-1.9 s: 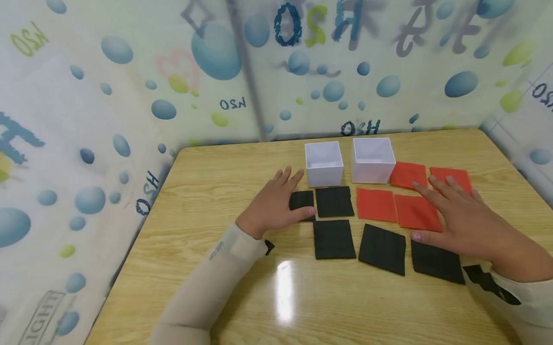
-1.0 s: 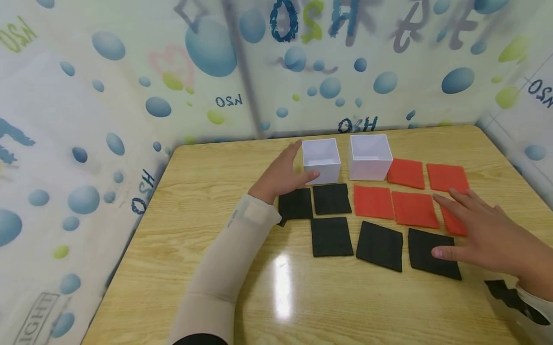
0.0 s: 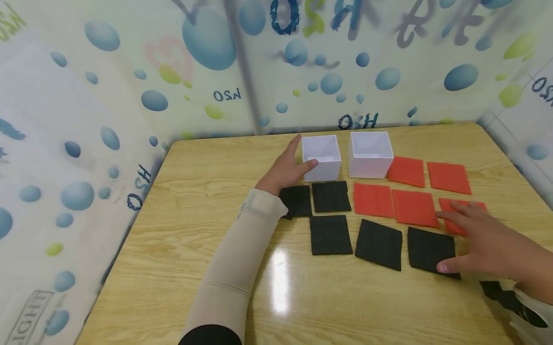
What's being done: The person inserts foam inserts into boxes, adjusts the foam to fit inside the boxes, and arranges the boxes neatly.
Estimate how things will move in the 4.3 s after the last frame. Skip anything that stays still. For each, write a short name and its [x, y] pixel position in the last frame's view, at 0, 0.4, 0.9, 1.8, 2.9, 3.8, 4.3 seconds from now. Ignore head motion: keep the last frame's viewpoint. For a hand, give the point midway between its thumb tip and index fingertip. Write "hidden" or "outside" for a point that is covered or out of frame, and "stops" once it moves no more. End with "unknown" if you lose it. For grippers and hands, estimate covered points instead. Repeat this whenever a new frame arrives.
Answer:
black foam square: [433, 252] [433, 252] [433, 252] [432, 250] [430, 232] [428, 221] [423, 219]
right hand: [435, 240] [436, 250] [438, 255] [436, 257] [432, 233] [428, 220] [426, 217]

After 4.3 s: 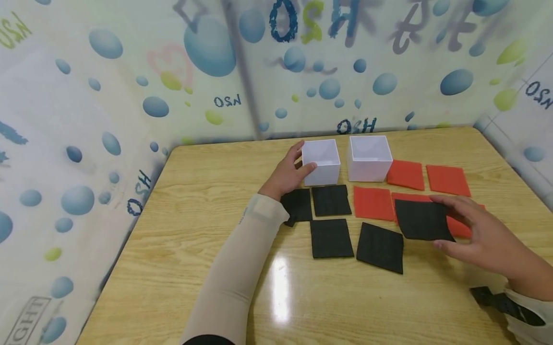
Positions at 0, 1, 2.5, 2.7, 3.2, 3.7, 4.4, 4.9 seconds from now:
black foam square: [423, 220] [368, 180] [322, 149] [322, 149] [320, 151] [320, 153] [316, 156] [320, 158]
right hand: [426, 218] [370, 177] [324, 147] [324, 146] [320, 147] [317, 149] [317, 165] [324, 169]

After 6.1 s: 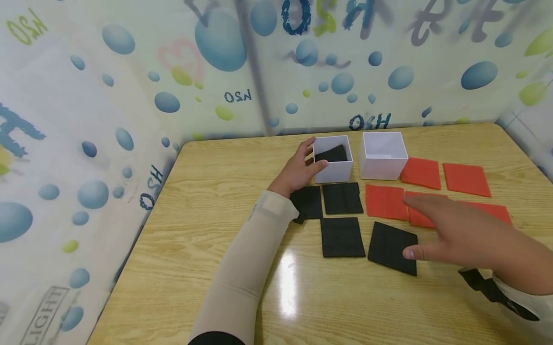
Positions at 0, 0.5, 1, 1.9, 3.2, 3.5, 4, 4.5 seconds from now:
black foam square: [393, 248] [393, 248] [393, 248] [392, 247] [393, 246] [394, 244] [394, 240] [385, 230]
right hand: [398, 226] [401, 241] [401, 251] [400, 257] [401, 253] [401, 252] [401, 244] [390, 229]

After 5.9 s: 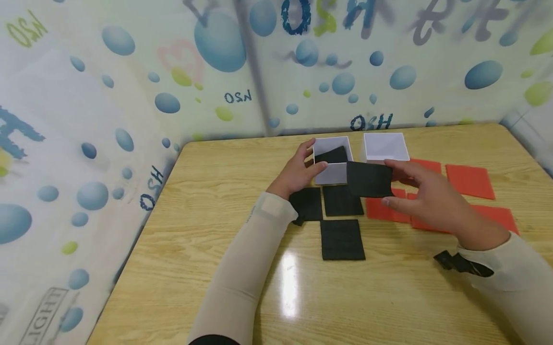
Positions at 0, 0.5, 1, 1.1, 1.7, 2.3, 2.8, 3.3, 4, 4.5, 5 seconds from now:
black foam square: [370, 179] [354, 158] [341, 148] [340, 147] [336, 148] [333, 148] [333, 150] [330, 151] [329, 155] stops
right hand: [378, 181] [359, 159] [347, 145] [344, 145] [338, 144] [332, 146] [333, 150] [330, 169] [328, 175] stops

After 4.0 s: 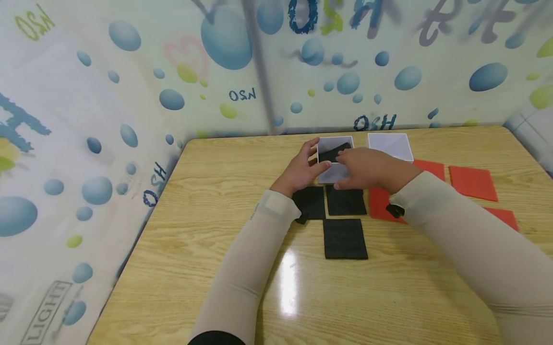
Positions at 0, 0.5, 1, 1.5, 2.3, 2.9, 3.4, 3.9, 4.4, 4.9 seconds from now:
right hand: [332, 174] [333, 179] [332, 177] [337, 170] [352, 215] [346, 231] [348, 238] [351, 242] [351, 243] [352, 239]

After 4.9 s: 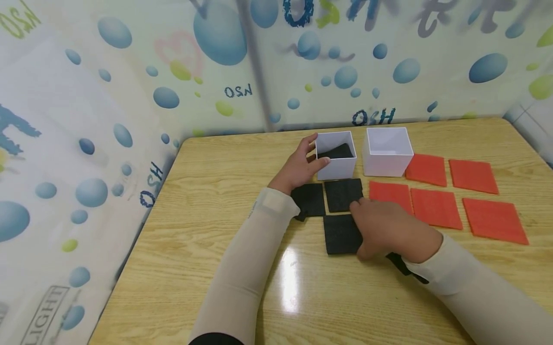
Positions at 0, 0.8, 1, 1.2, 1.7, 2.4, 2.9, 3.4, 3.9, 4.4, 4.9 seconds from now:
black foam square: [344, 234] [344, 221] [344, 215] [344, 208] [344, 191] [349, 151] [342, 142] [335, 144] stops
right hand: [352, 236] [351, 220] [350, 212] [350, 206] [351, 186] [359, 151] [349, 137] [339, 138] [336, 141] [334, 164] [330, 169]

